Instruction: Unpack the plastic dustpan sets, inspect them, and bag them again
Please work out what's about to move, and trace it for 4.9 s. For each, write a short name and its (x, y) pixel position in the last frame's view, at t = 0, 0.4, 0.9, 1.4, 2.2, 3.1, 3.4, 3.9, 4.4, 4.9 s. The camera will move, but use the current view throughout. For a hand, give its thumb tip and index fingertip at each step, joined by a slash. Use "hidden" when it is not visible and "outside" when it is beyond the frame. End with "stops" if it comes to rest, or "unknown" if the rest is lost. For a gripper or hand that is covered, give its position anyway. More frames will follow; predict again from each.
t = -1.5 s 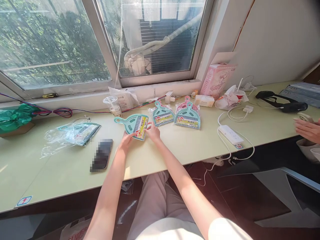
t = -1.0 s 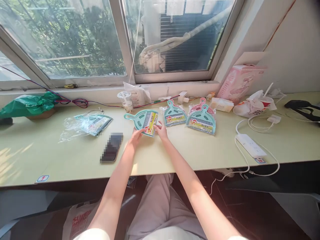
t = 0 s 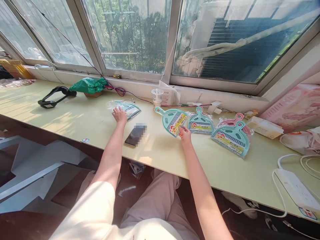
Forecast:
teal dustpan and brush set with yellow label: (174, 122) (169, 122) (169, 122) (169, 121) (169, 124) (178, 119) (182, 118) (180, 119) (187, 121) (186, 119)
clear plastic bag: (115, 107) (111, 106) (147, 107) (148, 110) (157, 114) (177, 114) (182, 114) (182, 115) (186, 118) (185, 118)
left hand: (126, 111)/(123, 107) (117, 114)/(118, 111) (145, 113)/(152, 110) (145, 115)/(152, 112) (150, 118)/(159, 110) (172, 118)/(176, 117) (176, 123)/(177, 119) (173, 123)/(172, 119) unknown
right hand: (179, 127)/(181, 126) (176, 127)/(178, 126) (176, 127)/(177, 127) (177, 126)/(177, 124) (175, 127)/(176, 127) (179, 127)/(181, 127) (181, 128)/(184, 126) (181, 127)/(182, 127) (190, 126)/(188, 127) (187, 125)/(187, 124)

